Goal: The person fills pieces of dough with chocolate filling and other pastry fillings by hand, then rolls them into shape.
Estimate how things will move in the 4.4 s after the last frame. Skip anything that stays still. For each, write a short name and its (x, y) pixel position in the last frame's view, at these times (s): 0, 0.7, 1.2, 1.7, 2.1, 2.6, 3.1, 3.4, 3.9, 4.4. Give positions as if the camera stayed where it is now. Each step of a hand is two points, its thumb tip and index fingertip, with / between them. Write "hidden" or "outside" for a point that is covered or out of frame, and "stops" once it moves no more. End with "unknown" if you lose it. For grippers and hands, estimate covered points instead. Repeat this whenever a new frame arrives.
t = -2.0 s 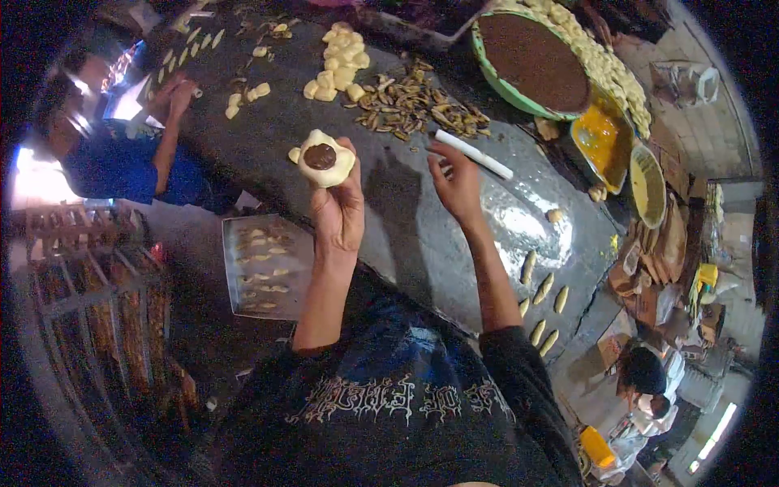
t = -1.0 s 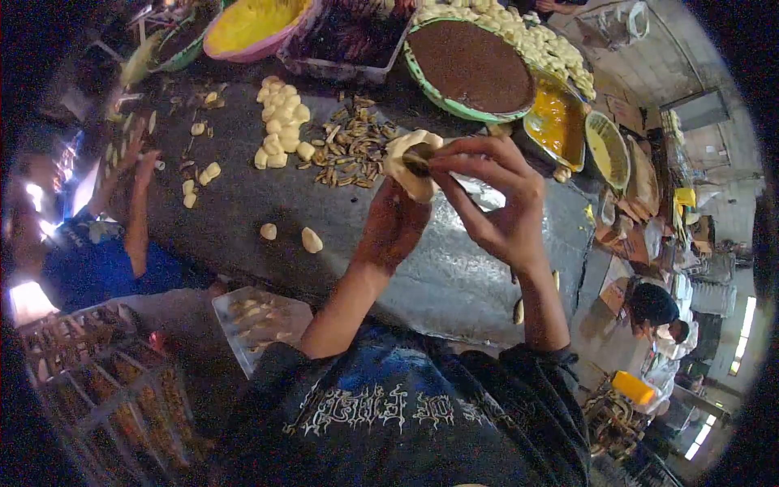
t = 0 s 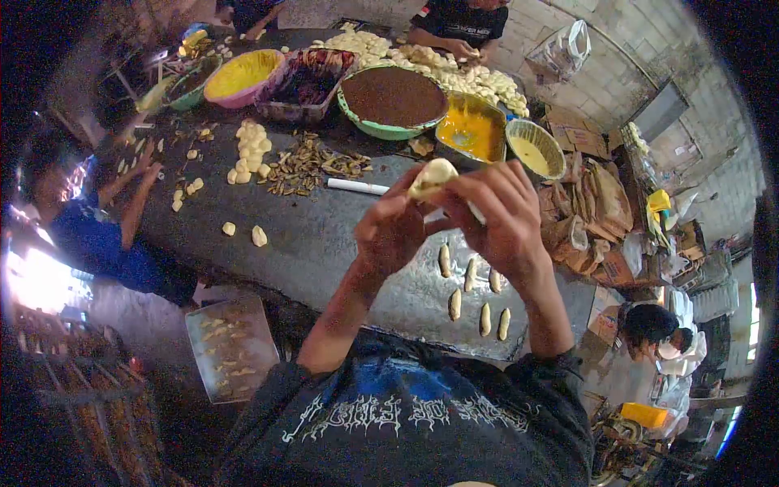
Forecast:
white rolling pin: (357, 186) (357, 186) (357, 186) (359, 210) (351, 260) (358, 235) (364, 184) stops
chocolate-filled dough piece: (433, 180) (355, 248) (359, 265) (358, 259) (358, 259) (358, 259) (359, 249) (356, 243) (363, 226) (382, 242)
left hand: (411, 205)/(429, 165) (347, 238)/(346, 235) (346, 253)/(346, 241) (347, 240)/(341, 229) (339, 251)/(336, 232) (346, 201)/(340, 180) (349, 274)/(350, 261) (346, 250)/(345, 235) (353, 211)/(345, 188) (328, 250)/(327, 233)
right hand: (452, 208)/(450, 182) (355, 240)/(358, 237) (383, 240)/(397, 233) (384, 227)/(382, 215) (369, 267)/(363, 249) (372, 214)/(387, 195) (358, 270)/(357, 257) (367, 252)/(366, 230) (362, 222)/(378, 202) (385, 250)/(391, 253)

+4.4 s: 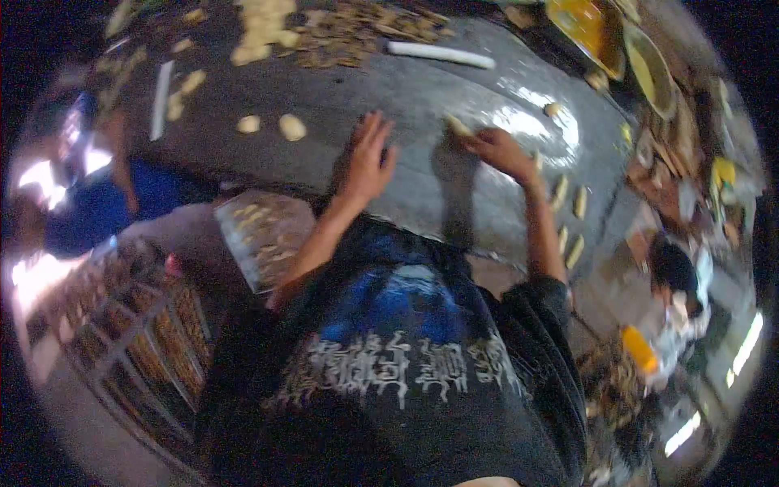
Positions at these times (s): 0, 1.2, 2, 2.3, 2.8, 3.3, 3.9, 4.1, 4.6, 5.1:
chocolate-filled dough piece: (459, 128) (583, 156) stops
pale dough piece: (292, 127) (309, 125) (515, 241) (561, 152) outside (464, 66) (363, 121) (291, 121) (234, 80) (255, 62)
left hand: (393, 148)/(391, 124) (304, 133)/(300, 121) (568, 265)/(562, 248) (538, 160)/(531, 91) (334, 67)/(337, 54) (436, 68)/(447, 72) (340, 153)/(350, 119) (267, 144)/(270, 112) (204, 96)/(216, 71) (213, 83)/(231, 56)
right hand: (468, 147)/(471, 147) (310, 134)/(306, 120) (547, 240)/(524, 222) (603, 155)/(567, 145) outside (507, 76)/(446, 57) (451, 162)/(448, 129) (418, 87)/(414, 74) (352, 21)/(348, 14) (339, 5)/(346, 5)

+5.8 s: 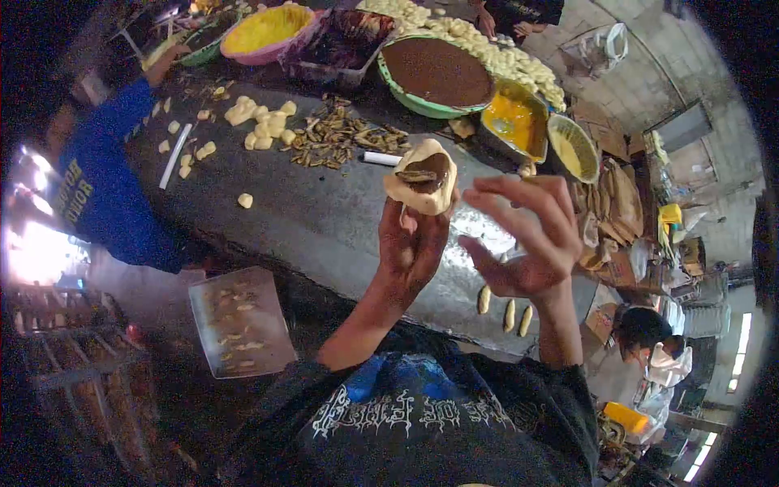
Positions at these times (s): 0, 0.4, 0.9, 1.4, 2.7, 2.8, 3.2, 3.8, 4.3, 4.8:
white rolling pin: (392, 161) (392, 161) (392, 161) (392, 161) (386, 232) (383, 238) (400, 199) (405, 139) stops
pale dough piece: (421, 177) (476, 206) (418, 152) (385, 235) (388, 228) (388, 228) (388, 228) (390, 215) (399, 205) (400, 195)
brown banana slice: (416, 177) (485, 225) hidden hidden hidden hidden hidden hidden hidden hidden
left hand: (401, 198)/(419, 167) (429, 225)/(471, 188) (411, 160)/(413, 142) (383, 230)/(383, 225) (374, 223)/(371, 200) (376, 213)/(372, 190) (388, 155)/(382, 133) (379, 216)/(379, 199) (392, 207)/(391, 180) (380, 198)/(379, 177)
right hand: (469, 225)/(472, 193) (508, 252)/(509, 246) (425, 159)/(431, 134) (391, 225)/(398, 229) (395, 236)/(401, 212) (394, 225)/(407, 203) (425, 162)/(450, 148) (400, 227)/(406, 206) (396, 204)/(419, 187) (409, 202)/(416, 185)

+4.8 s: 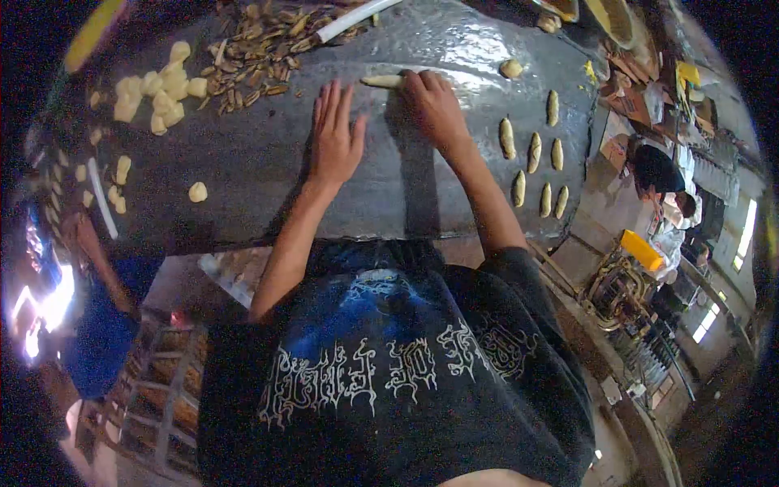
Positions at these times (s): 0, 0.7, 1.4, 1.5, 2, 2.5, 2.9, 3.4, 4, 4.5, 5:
pale dough piece: (385, 82) (488, 98) (567, 126) stops
small pale dough piece: (197, 191) (197, 191) (197, 191) (195, 192) (192, 190) (185, 215) (416, 281) (475, 234) outside outside (413, 104)
left hand: (364, 115)/(351, 85) (362, 195)/(339, 178) (209, 208)/(185, 211) (196, 196)/(176, 194) (183, 193)/(174, 192) (175, 230)/(169, 225) (488, 341)/(467, 300) (511, 237)/(517, 211) (253, 126)/(241, 106) (303, 49)/(316, 36) (342, 122)/(365, 100)
right hand: (403, 96)/(406, 70) (596, 138)/(599, 136) (409, 77)/(395, 57) (327, 79)/(308, 62) (155, 137)/(145, 136) (189, 243)/(171, 220) (421, 275)/(405, 256) (529, 208)/(484, 201) outside outside (443, 150)/(424, 129)

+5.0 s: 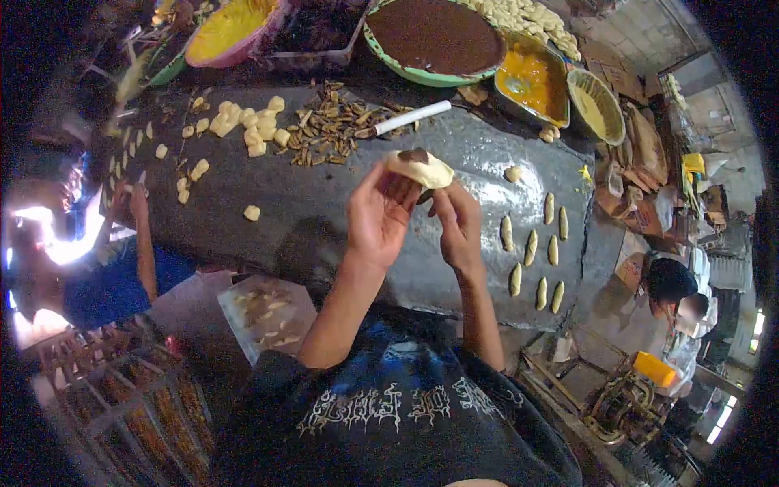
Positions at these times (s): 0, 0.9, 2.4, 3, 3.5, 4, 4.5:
small pale dough piece: (421, 168) (261, 174) (379, 209) (441, 273) (327, 158) (322, 170) (340, 198)
left hand: (377, 167)/(393, 158) (238, 188)/(252, 163) (348, 224)/(381, 181) (466, 299)/(473, 221) (333, 161)/(339, 148) (333, 186)/(338, 166) (348, 214)/(358, 197)
right hand: (433, 193)/(425, 183) (287, 195)/(288, 175) (419, 240)/(401, 224) (477, 294)/(474, 288) (341, 181)/(343, 135) (342, 191)/(335, 174) (360, 210)/(356, 188)

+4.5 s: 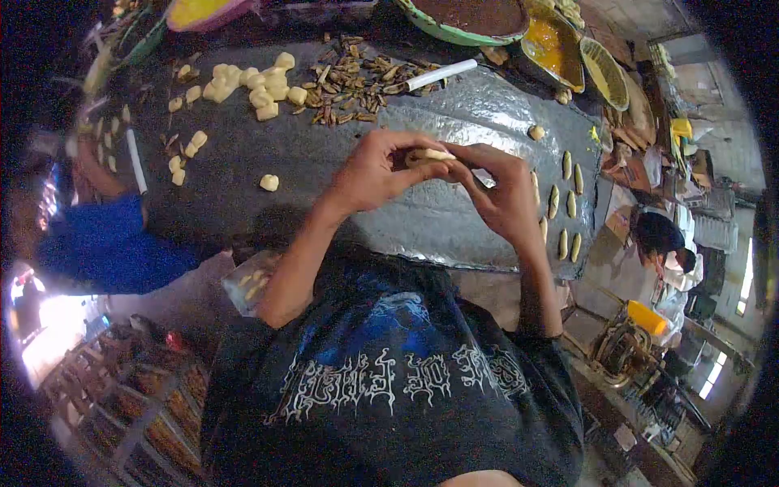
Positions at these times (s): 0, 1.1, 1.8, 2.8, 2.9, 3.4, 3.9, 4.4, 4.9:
white rolling pin: (441, 74) (441, 74) (433, 86) (447, 150) (448, 141) (472, 95) stops
small pale dough piece: (428, 157) (453, 187) (452, 187) (451, 170) (451, 170) (454, 169) (451, 151) (444, 133) (525, 158)
left hand: (442, 174)/(448, 156) (450, 179)/(446, 165) (449, 177)/(440, 166) (441, 111)/(434, 87) (447, 93)/(435, 65) (443, 180)/(444, 162) (446, 168)/(437, 139) (432, 147)/(419, 121) (424, 205)/(406, 183)
right hand: (453, 170)/(446, 147) (464, 188)/(482, 186) (467, 94)/(455, 78) (468, 125)/(483, 104) (480, 101)/(494, 87) (462, 190)/(464, 170) (450, 165)/(464, 140) (453, 146)/(456, 126) (629, 159)/(619, 141)

